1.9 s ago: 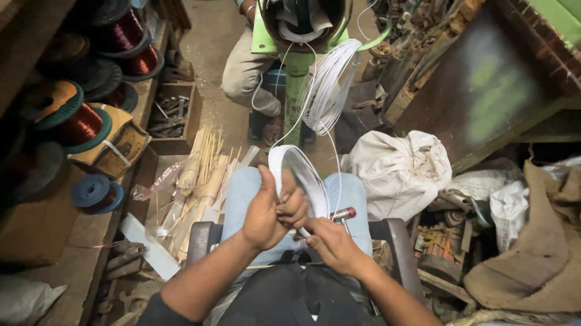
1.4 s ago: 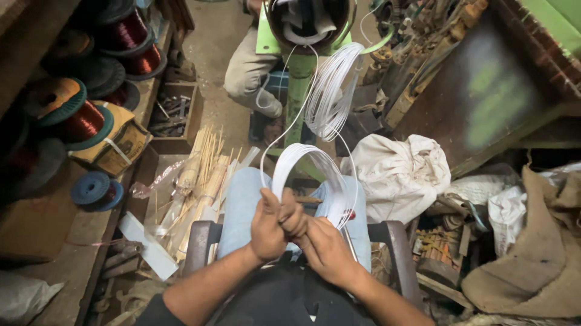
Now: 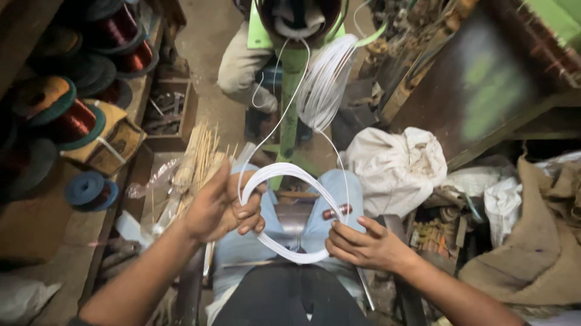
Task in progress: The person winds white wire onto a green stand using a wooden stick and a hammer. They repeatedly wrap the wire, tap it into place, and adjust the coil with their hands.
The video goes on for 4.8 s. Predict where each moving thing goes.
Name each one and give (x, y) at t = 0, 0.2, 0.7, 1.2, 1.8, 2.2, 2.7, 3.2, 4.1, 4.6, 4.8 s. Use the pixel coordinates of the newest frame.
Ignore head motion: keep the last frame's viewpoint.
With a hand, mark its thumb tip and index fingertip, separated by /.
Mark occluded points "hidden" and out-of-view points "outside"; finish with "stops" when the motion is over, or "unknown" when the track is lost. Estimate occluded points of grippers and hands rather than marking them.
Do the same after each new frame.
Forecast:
white wire coil: (290, 213) (289, 215) (287, 190) (291, 180) (302, 178) (302, 178) (301, 177) (306, 173) (292, 182) (298, 164) (297, 160)
left hand: (232, 169)/(261, 196) (255, 171)/(274, 190) (263, 156)/(278, 179) (266, 152)/(286, 173) (277, 170)/(288, 163) (274, 158)/(308, 130) (273, 153)/(297, 124) (269, 146)/(301, 124) (273, 158)/(299, 142) (268, 134)/(293, 120) (274, 122)/(302, 107)
right hand: (340, 238)/(330, 237) (322, 250)/(311, 232) (291, 152)/(295, 138) (306, 152)/(299, 134) (322, 142)/(313, 128) (318, 169)/(334, 125) (319, 222)/(342, 172) (306, 216)/(315, 199) (323, 173)/(323, 154) (315, 118)/(321, 114) (315, 129)/(316, 122)

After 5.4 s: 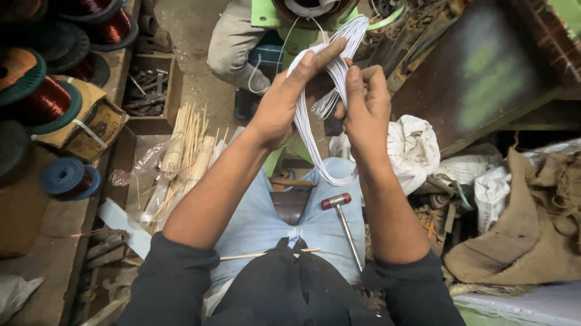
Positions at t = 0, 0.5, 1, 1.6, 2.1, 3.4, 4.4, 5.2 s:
white wire coil: (320, 110) (312, 128) (312, 131) (320, 144) (322, 109) (335, 81) (327, 72) (337, 60)
left hand: (307, 56)/(342, 46) (302, 89)/(320, 108) (307, 119)/(323, 107) (314, 114)/(336, 97) (319, 78)/(344, 57) (320, 6)/(352, 3) outside/(332, 22) (312, 48)/(315, 15)
right hand: (355, 70)/(351, 86) (337, 96)/(339, 84) (335, 95)/(338, 90) (342, 90)/(339, 95) (299, 159)/(355, 91) (363, 77)/(356, 40) (359, 59)/(350, 14) (352, 17)/outside

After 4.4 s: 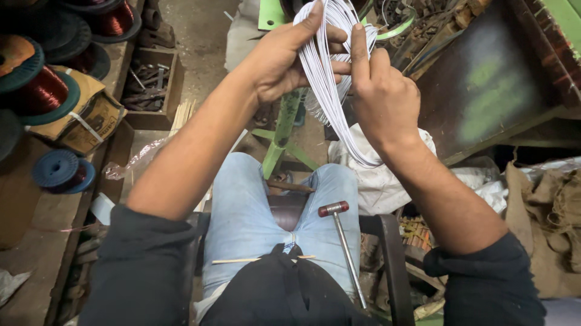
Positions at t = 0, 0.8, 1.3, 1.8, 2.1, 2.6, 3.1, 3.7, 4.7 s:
white wire coil: (334, 80) (344, 68) (346, 63) (328, 64) (334, 63) (336, 57) (340, 55) (348, 46) (343, 43)
left hand: (314, 6)/(343, 29) (320, 55)/(325, 22) (327, 47)/(325, 26) (315, 43)/(308, 32) (315, 40)/(307, 29) (315, 30)/(308, 14) (318, 29)/(314, 25) (323, 17)/(317, 18) (322, 25)/(313, 17)
right hand: (367, 68)/(362, 24) (362, 25)/(359, 0) (362, 25)/outside (354, 20)/(355, 1) (355, 19)/(356, 2) (355, 8)/(355, 1) (354, 33)/outside (374, 9)/outside (359, 15)/outside

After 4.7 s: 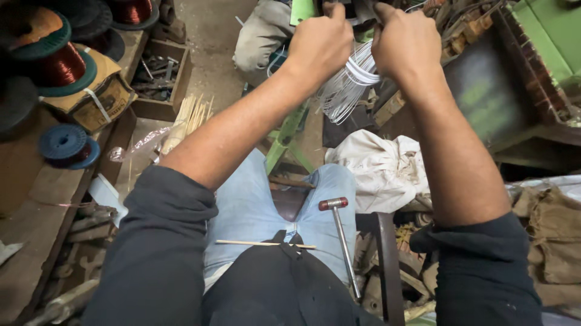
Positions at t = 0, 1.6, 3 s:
white wire coil: (361, 50) (352, 44) (367, 34)
left hand: (345, 32)/(338, 25) (334, 35)/outside (340, 22)/(338, 24)

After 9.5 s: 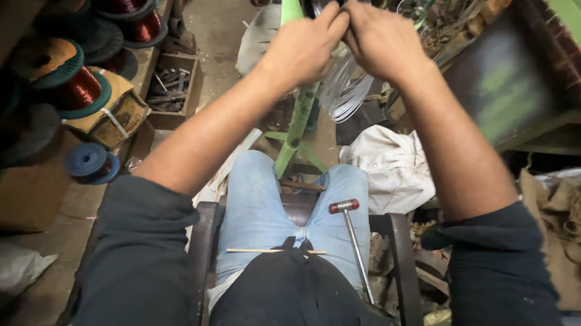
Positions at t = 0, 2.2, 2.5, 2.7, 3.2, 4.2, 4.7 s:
white wire coil: (325, 9) outside outside outside (329, 10) (338, 13) (337, 23)
motor stator housing with green base: (322, 11) hidden (324, 14) (344, 16) (348, 12) (341, 1) (345, 10)
right hand: (346, 30)/(351, 12) (325, 198)/(323, 188) (330, 197)/(330, 188) (334, 184)/(333, 174) (351, 51)/(353, 11) (345, 39)/outside (364, 33)/(357, 9)

